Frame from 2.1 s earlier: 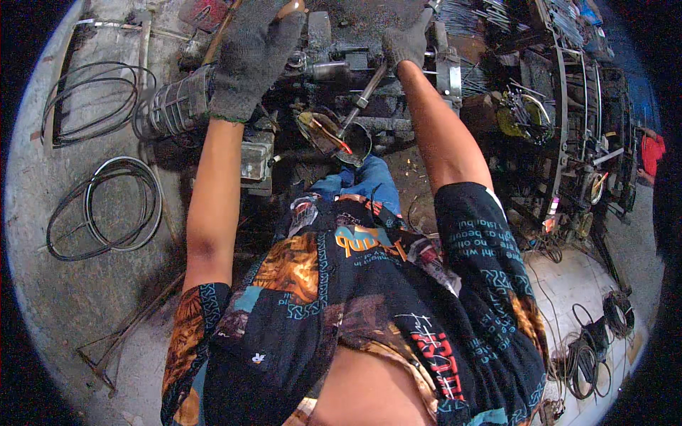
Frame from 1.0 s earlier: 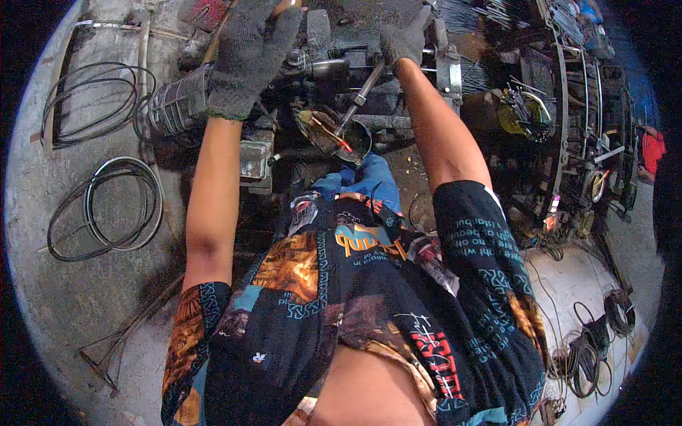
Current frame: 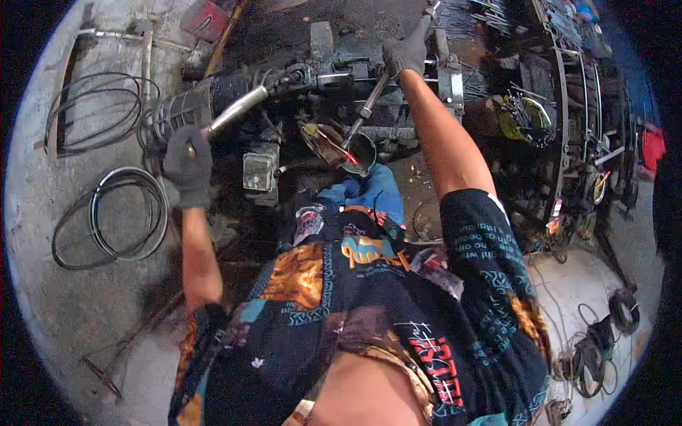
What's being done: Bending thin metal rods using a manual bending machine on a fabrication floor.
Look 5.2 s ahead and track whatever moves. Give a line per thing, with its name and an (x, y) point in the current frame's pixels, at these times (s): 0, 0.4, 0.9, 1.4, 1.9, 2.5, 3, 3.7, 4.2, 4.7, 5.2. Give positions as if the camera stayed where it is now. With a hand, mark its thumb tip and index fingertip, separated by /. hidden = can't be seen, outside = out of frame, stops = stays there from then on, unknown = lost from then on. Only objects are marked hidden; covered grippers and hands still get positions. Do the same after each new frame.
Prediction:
metal lever with brown ball knob: (232, 112) (238, 115) (282, 99) (297, 84) (285, 95) (268, 106) stops
left hand: (197, 112)/(195, 114) (211, 131)/(210, 132) (309, 124)/(302, 125) (320, 121)/(323, 118) (289, 121)/(291, 109) (267, 121)/(271, 109) (266, 124)/(270, 108) (266, 122)/(268, 111) (261, 122)/(263, 113) stops
right hand: (392, 30)/(433, 15) (389, 35)/(431, 21) (390, 40)/(431, 20) (393, 38)/(421, 31) (390, 37)/(410, 35) (382, 34)/(401, 31) (385, 35)/(407, 31) (387, 35)/(410, 33) stops

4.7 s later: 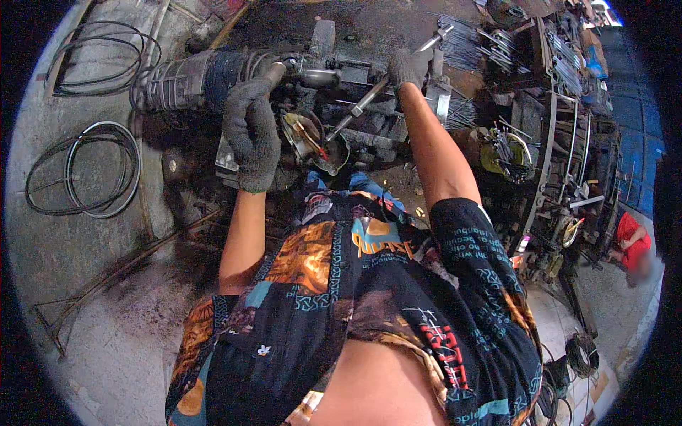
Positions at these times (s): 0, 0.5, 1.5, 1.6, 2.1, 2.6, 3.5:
metal lever with brown ball knob: (273, 76) (272, 75) (273, 74) (273, 74) (273, 75) (273, 76) (290, 75)
left hand: (264, 94)/(265, 85) (263, 93)/(264, 85) (261, 93)/(264, 86) (259, 94)/(267, 85) (261, 94)/(267, 87) (256, 95)/(263, 90) (309, 96)/(306, 89)
right hand: (401, 49)/(419, 52) (401, 52)/(421, 53) (410, 53)/(412, 54) (408, 53)/(407, 56) (405, 51)/(428, 54) (413, 54)/(420, 60) (413, 55)/(430, 57)

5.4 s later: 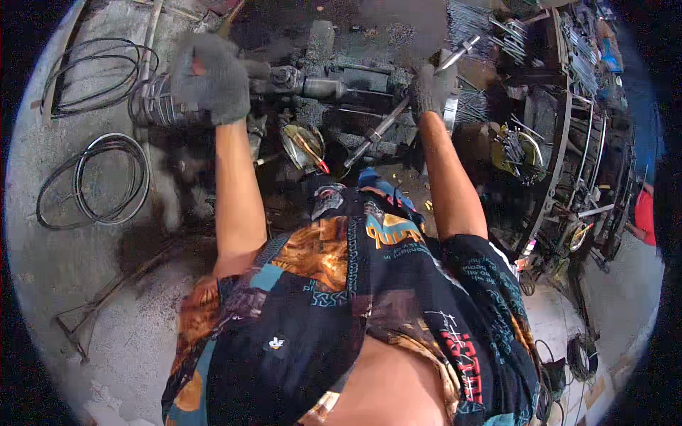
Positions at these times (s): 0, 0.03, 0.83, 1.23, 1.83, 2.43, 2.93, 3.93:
metal lever with brown ball knob: (229, 68) (228, 67) (255, 36) (279, 40) (279, 66) (292, 30) stops
long steel vise handle bar with end nuts: (412, 98) (411, 100) (413, 97) (416, 97) (419, 99) (423, 101) stops
white-handled switch lever: hidden hidden (266, 158) hidden hidden (265, 164) (256, 174) (260, 183)
left hand: (212, 43)/(217, 41) (205, 40)/(209, 38) outside (306, 3)/(304, 8) (288, 66)/(294, 50) (287, 166)/(279, 158) (283, 178)/(275, 173) (270, 216)/(269, 218)
right hand: (424, 67)/(429, 64) (423, 66)/(428, 63) (429, 61)/(439, 57) (432, 61)/(443, 57) (440, 64)/(445, 61) (442, 62)/(450, 65) (442, 63)/(449, 64) (340, 103)/(354, 86)

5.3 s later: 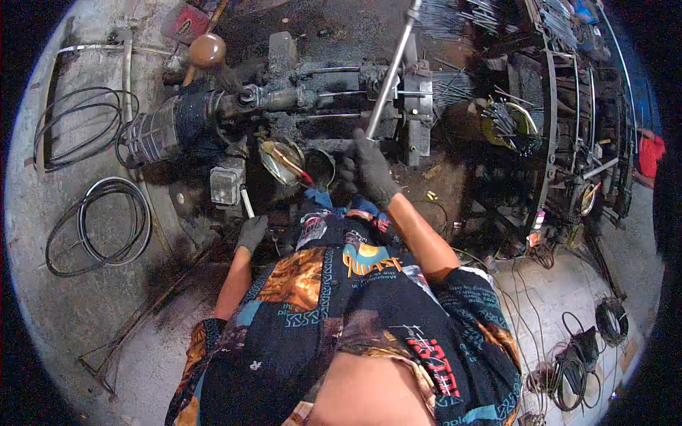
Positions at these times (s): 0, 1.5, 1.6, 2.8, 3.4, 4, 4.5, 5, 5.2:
long steel vise handle bar with end nuts: (392, 72) (384, 74) (385, 83) (368, 79) (344, 92) (320, 99) (317, 93) (309, 90) (308, 83)
thin dark metal rod: (343, 94) (343, 94) (343, 94) (343, 92) (405, 104) (429, 127) hidden hidden hidden
left hand: (266, 220)/(263, 220) (267, 224)/(266, 222) (265, 220)/(265, 224) (249, 112)/(233, 88) (392, 95)/(392, 61) (378, 94)/(376, 52) (377, 64)/(362, 27) (370, 63)/(370, 25) (368, 66)/(376, 26)
right hand: (353, 134)/(347, 156) (395, 102)/(408, 88) (397, 65)/(407, 60) (400, 94)/(400, 88) (444, 116)/(440, 105) (437, 156)/(441, 155) (421, 181)/(421, 182) (497, 134)/(491, 136) (508, 120)/(506, 119)

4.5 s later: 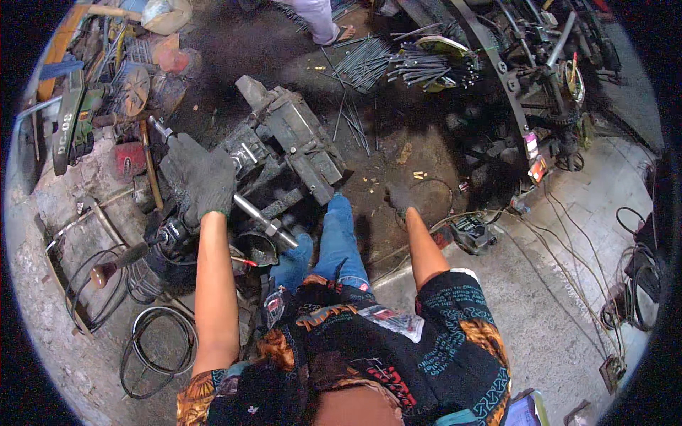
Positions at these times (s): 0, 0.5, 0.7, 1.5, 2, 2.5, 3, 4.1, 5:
long steel vise handle bar with end nuts: (222, 186) (214, 188) (207, 182) (192, 171) (195, 164) (197, 156) (215, 173) (200, 167) (229, 178)
thin dark metal rod: hidden hidden hidden hidden (410, 50) (440, 56) (339, 111) (272, 140) (228, 182)
right hand: (380, 186)/(385, 183) (421, 88)/(418, 94) (422, 64)/(422, 65) (406, 43)/(408, 41) (402, 51)/(413, 53) (445, 66)/(448, 68) (377, 146)/(377, 146) (285, 139)/(282, 136) (267, 87)/(232, 78)

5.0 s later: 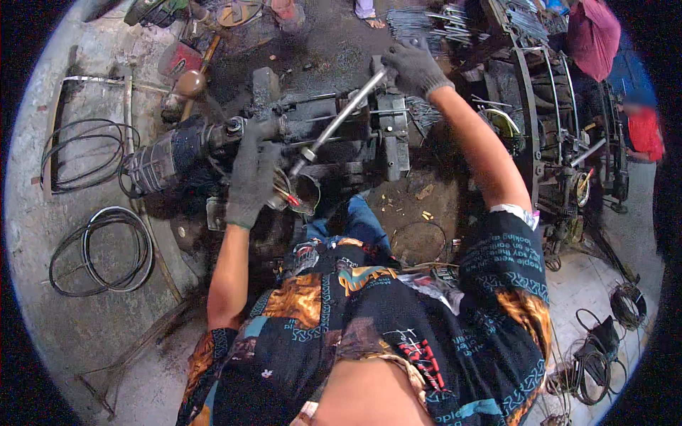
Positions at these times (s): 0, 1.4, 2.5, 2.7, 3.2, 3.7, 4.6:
metal lever with brown ball knob: (198, 93) (198, 93) (201, 91) (215, 87) (213, 84) (204, 94) (210, 97)
long steel vise handle bar with end nuts: (343, 115) (342, 124) (311, 104) (306, 109) (321, 111) (318, 121) (318, 121)
small oil brush with red-tipped handle: (286, 195) (286, 195) (286, 195) (286, 195) (286, 195) (294, 190) (328, 148)
left hand: (275, 148)/(264, 119) (218, 178)/(206, 161) (226, 74)/(221, 59) (228, 77)/(224, 60) (225, 78)/(219, 57) (212, 87)/(203, 62) (214, 102)/(190, 71)
right hand: (403, 76)/(384, 53) (334, 158)/(339, 146) (307, 139)/(302, 151) (319, 147)/(320, 151) (354, 113)/(362, 122) (308, 192)/(313, 184) (343, 166)/(345, 164)

